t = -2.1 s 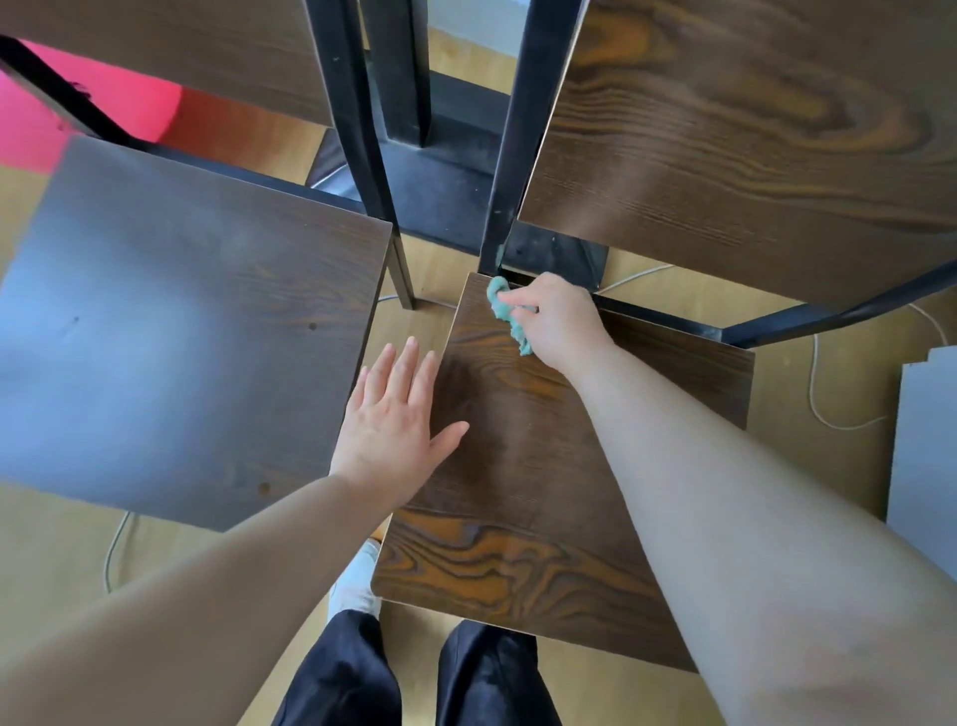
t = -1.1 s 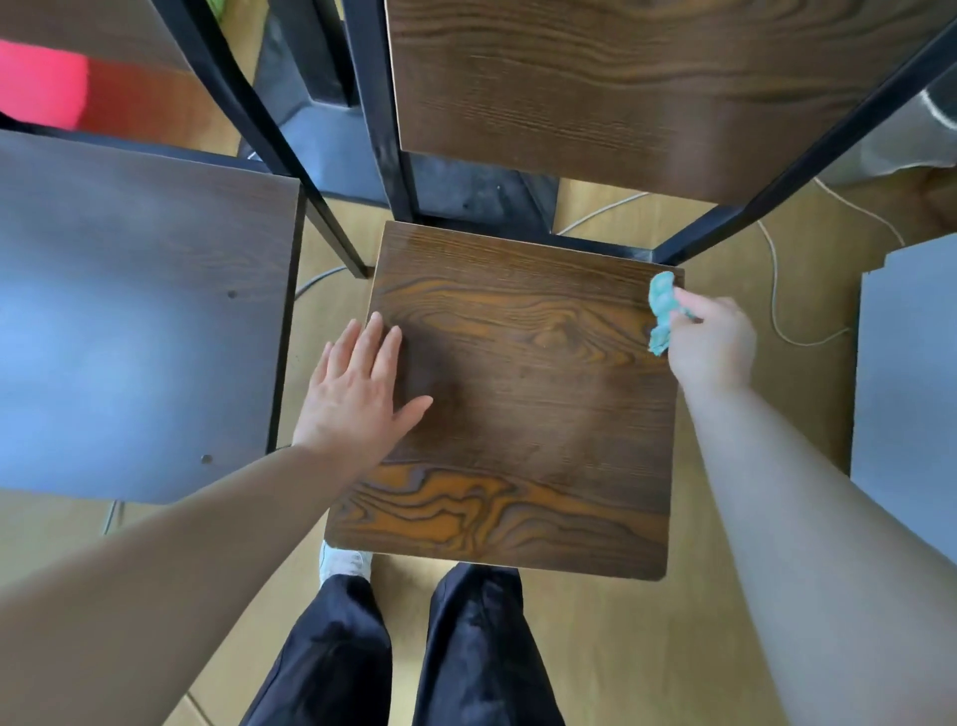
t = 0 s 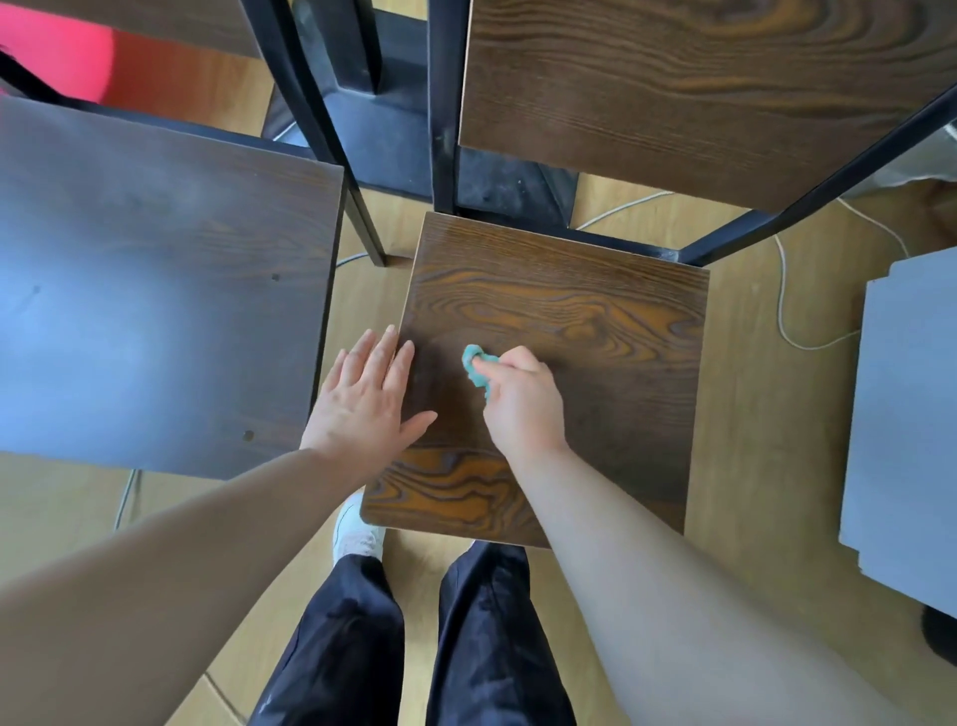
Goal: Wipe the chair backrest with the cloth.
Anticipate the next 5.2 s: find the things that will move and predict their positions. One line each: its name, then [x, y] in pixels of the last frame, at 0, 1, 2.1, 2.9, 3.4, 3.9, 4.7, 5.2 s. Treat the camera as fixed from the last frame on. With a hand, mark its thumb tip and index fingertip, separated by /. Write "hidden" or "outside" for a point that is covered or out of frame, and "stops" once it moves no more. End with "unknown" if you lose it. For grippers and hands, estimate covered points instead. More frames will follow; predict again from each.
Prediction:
teal and white cleaning cloth: [477, 365] [650, 297] [520, 356] [633, 241] [638, 240] [642, 239] [626, 239] [552, 224]
left hand: [434, 403]/[405, 335] [445, 383]/[419, 313] [431, 404]/[407, 329] [509, 363]/[484, 294] [517, 377]/[493, 306] [515, 379]/[490, 312] [522, 383]/[499, 320] [501, 370]/[472, 304]
right hand: [495, 388]/[481, 355] [666, 297]/[665, 278] [546, 344]/[522, 332] [654, 220]/[626, 220] unknown

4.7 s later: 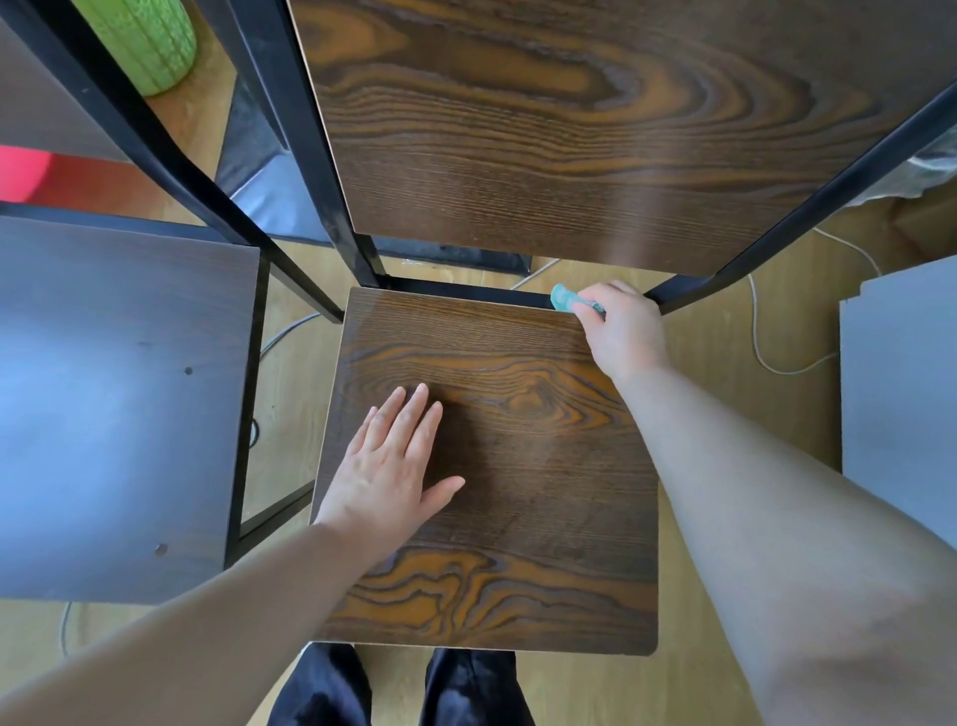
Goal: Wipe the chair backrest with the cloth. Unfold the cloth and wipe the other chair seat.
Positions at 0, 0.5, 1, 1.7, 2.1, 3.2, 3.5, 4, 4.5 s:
teal and white cleaning cloth: [567, 299] [486, 291] [486, 312] [627, 385] [610, 398] [336, 583] [549, 568] [484, 591] [258, 628]
left hand: [460, 471]/[434, 398] [432, 461]/[401, 386] [414, 475]/[384, 399] [397, 490]/[365, 411] [403, 495]/[370, 417] [288, 636]/[279, 537] [305, 629]/[297, 533] [269, 630]/[267, 540] [42, 637]/[55, 534]
right hand: [584, 298]/[584, 291] [504, 292]/[499, 274] [501, 311]/[494, 295] [648, 383]/[647, 361] [610, 399]/[614, 378] [345, 601]/[345, 584] [562, 578]/[569, 541] [508, 606]/[498, 561] [275, 644]/[270, 600]

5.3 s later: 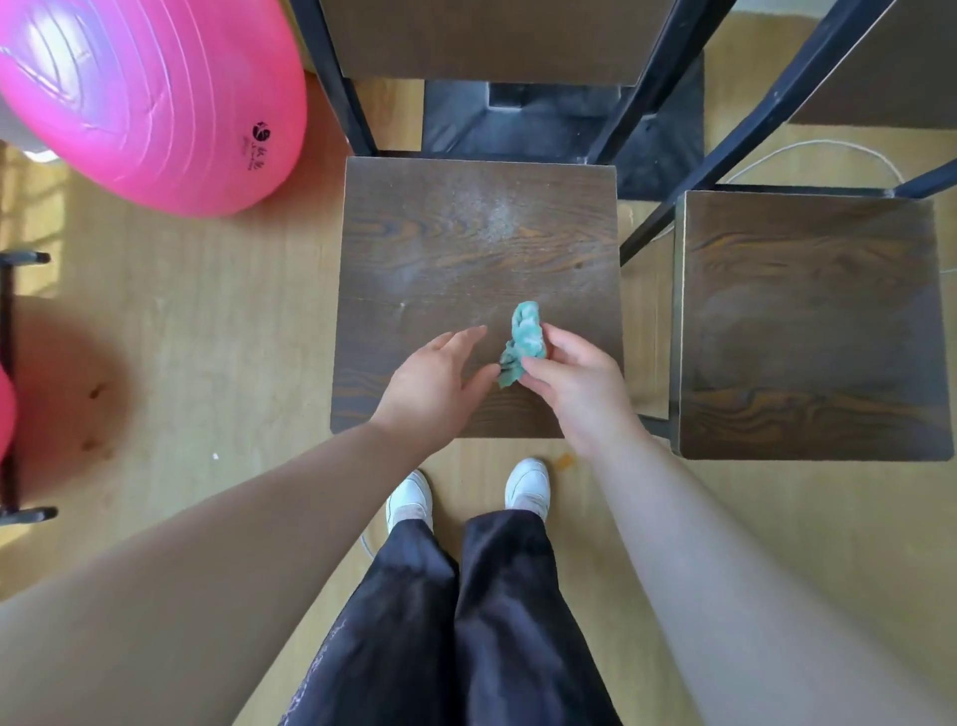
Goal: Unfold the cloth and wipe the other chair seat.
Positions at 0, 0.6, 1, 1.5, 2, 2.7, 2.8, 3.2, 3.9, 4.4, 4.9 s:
teal and white cleaning cloth: [523, 341] [515, 311] [507, 325] [498, 329] [496, 306] [491, 198] [490, 187] [490, 266] [491, 320] [505, 380] [493, 382]
left hand: [494, 366]/[480, 328] [480, 316]/[486, 322] [475, 308]/[476, 322] [484, 329]/[487, 333] [450, 307]/[453, 311] [402, 173]/[403, 181] [401, 163]/[401, 172] [419, 282]/[415, 293] [426, 367]/[426, 367] [427, 390]/[420, 390] [416, 346]/[412, 351]
right hand: [526, 364]/[530, 328] [554, 311]/[546, 296] [534, 310]/[532, 302] [512, 326]/[509, 326] [544, 293]/[538, 294] [596, 160]/[595, 152] [599, 154]/[598, 146] [590, 270]/[591, 264] [585, 352]/[587, 350] [598, 387]/[597, 382] [577, 338]/[580, 336]

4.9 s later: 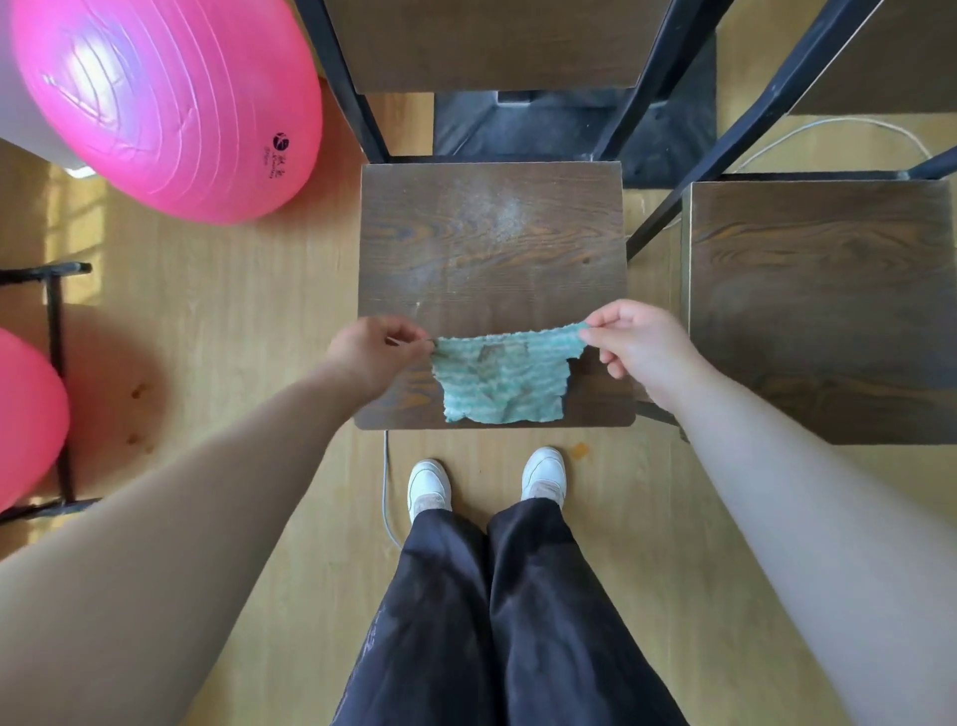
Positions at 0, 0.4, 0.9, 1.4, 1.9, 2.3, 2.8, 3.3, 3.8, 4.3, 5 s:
teal and white cleaning cloth: [504, 376] [499, 305] [498, 333] [495, 332] [490, 330] [459, 327] [452, 327] [372, 183] [367, 204] [369, 352] [397, 341]
left hand: [431, 344]/[427, 348] [437, 256]/[433, 261] [437, 354]/[438, 353] [428, 346]/[404, 304] [421, 352]/[387, 297] [402, 369]/[364, 315] [385, 360]/[346, 309] [348, 321]/[308, 274] [329, 342]/[290, 300] [322, 400]/[279, 356] [331, 402]/[287, 362]
right hand: [584, 332]/[587, 330] [567, 246]/[572, 241] [567, 350]/[569, 347] [551, 321]/[571, 345] [529, 311]/[539, 315] [447, 336]/[449, 332] [459, 331]/[459, 327] [378, 168]/[376, 161] [375, 201]/[374, 194] [381, 360]/[363, 346] [406, 338]/[396, 318]

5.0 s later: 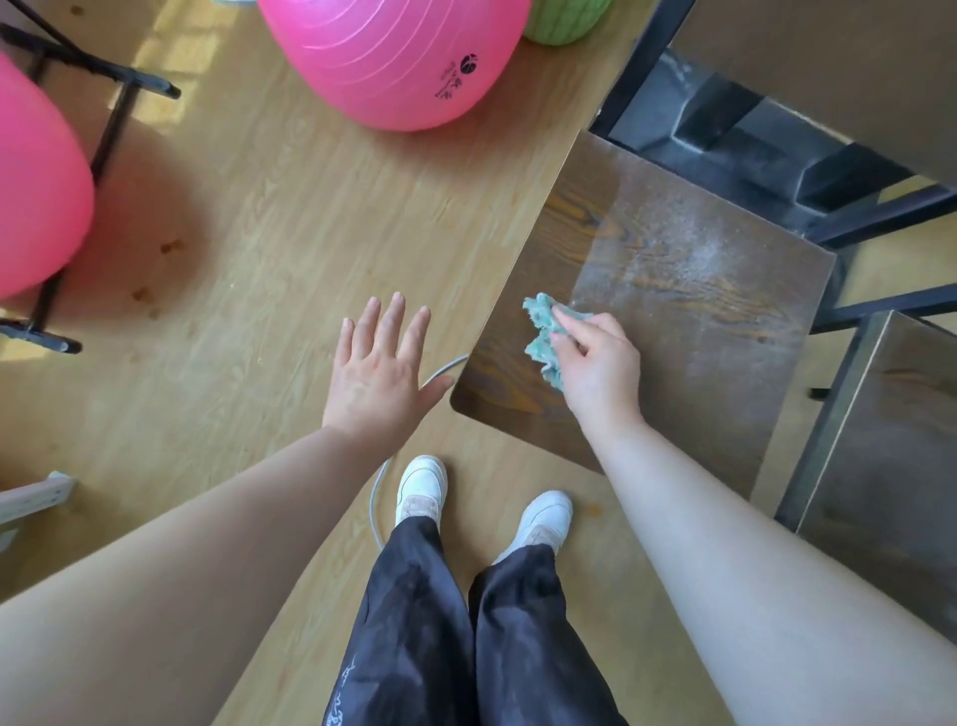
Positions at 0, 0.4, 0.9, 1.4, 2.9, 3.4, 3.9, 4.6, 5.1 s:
teal and white cleaning cloth: [546, 337] [618, 159] [564, 168] [508, 330] [660, 187] [606, 236] [533, 401] [719, 319] [775, 258]
left hand: [451, 371]/[418, 304] [505, 310]/[473, 250] [511, 290]/[476, 237] [482, 325]/[450, 269] [537, 252]/[508, 201] [529, 273]/[500, 220] [516, 340]/[490, 283] [590, 334]/[568, 275] [632, 262]/[613, 209]
right hand: [560, 338]/[556, 312] [642, 144]/[633, 129] [573, 179]/[567, 155] [511, 348]/[500, 323] [654, 198]/[662, 179] [614, 249]/[602, 232] [544, 417]/[526, 403] [737, 319]/[734, 301] [805, 232]/[795, 252]

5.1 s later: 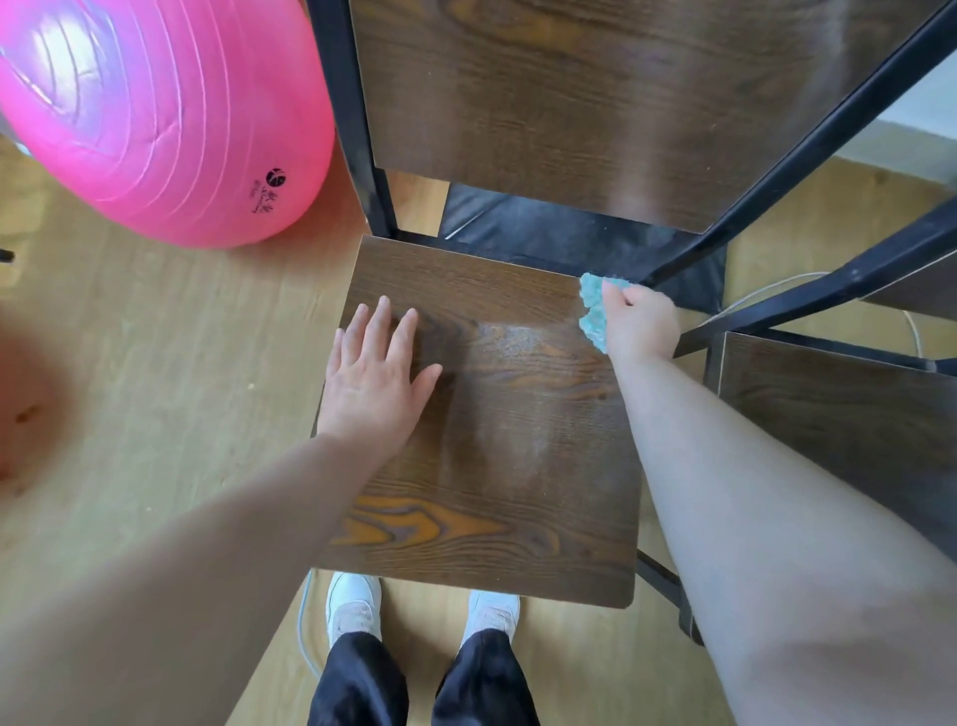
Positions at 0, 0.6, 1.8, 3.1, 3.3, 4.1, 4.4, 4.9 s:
teal and white cleaning cloth: [595, 308] [512, 347] [530, 407] [431, 486] [428, 546] [629, 307] [622, 307] [613, 442]
left hand: [431, 361]/[404, 308] [385, 399]/[356, 347] [396, 452]/[368, 395] [387, 474]/[356, 420] [404, 486]/[378, 431] [524, 358]/[501, 305] [527, 364]/[504, 311] [540, 443]/[521, 387]
right hand: [610, 280]/[614, 297] [522, 340]/[522, 321] [545, 395]/[544, 380] [428, 492]/[427, 489] [429, 554]/[432, 554] [652, 286]/[646, 281] [641, 293]/[635, 286] [622, 439]/[614, 428]

